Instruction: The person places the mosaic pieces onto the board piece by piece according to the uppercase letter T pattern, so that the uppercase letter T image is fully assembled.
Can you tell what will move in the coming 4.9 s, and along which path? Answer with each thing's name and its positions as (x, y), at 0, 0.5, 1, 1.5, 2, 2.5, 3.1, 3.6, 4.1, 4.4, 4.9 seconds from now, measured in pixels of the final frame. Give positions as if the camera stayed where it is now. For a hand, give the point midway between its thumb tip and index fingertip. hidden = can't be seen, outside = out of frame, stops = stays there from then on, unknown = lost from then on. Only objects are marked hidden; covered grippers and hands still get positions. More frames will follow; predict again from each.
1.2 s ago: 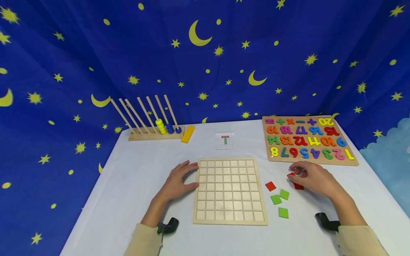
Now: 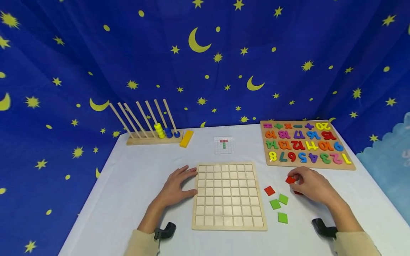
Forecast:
red square mosaic tile: (290, 180) (288, 178) (280, 176) (273, 174) (267, 171) (259, 170) (251, 171) (242, 173) (238, 174) (234, 174) (230, 174)
right hand: (288, 182) (284, 179) (278, 177) (271, 175) (264, 174) (256, 172) (248, 173) (240, 174) (236, 176) (232, 176) (228, 176)

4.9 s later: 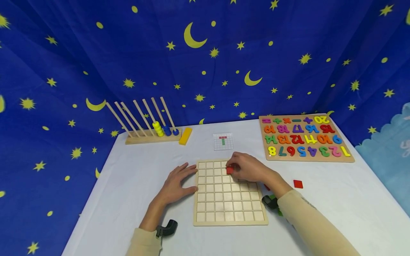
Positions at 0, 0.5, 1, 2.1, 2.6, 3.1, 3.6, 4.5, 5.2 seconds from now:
red square mosaic tile: (229, 171) (226, 171) (222, 171) (217, 172) stops
right hand: (227, 172) (223, 171) (218, 172) (216, 173) (216, 173) (218, 172) (222, 171) (239, 174) (252, 179)

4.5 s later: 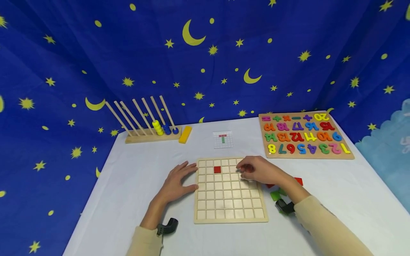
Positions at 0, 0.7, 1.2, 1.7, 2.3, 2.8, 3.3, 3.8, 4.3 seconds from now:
right hand: (238, 172) (252, 177) (260, 178) (265, 182) (266, 184) (266, 184) (267, 184) (266, 183) (265, 180)

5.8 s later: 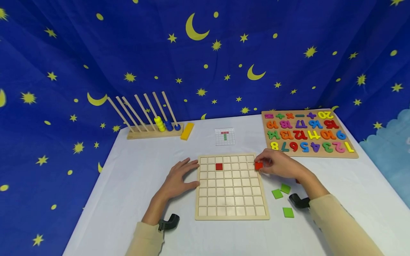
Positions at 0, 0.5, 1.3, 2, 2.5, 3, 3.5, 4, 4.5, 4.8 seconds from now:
red square mosaic tile: (259, 166) (254, 165) (245, 164) (237, 164) (231, 166) (228, 166) stops
right hand: (255, 167) (250, 166) (241, 165) (234, 165) (229, 167) (225, 167) (224, 167) (224, 166) (229, 166) (235, 166)

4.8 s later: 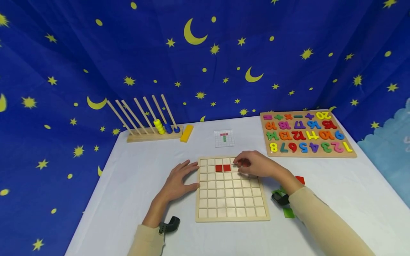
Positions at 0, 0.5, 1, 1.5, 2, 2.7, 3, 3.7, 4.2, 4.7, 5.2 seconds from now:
right hand: (235, 168) (241, 170) (251, 171) (264, 172) (274, 174) (287, 175) (291, 175) (296, 181) (297, 182) (295, 181) (291, 179)

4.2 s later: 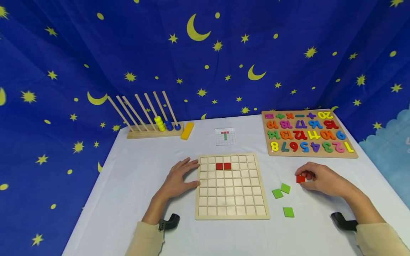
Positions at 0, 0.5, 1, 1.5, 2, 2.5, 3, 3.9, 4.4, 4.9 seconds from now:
red square mosaic tile: (300, 179) (299, 179) (295, 177) (288, 173) (279, 169) (271, 166) (263, 163) (247, 165) (241, 165) (236, 165)
right hand: (297, 181) (296, 180) (292, 179) (285, 175) (276, 172) (269, 169) (260, 165) (243, 167) (238, 167) (233, 167)

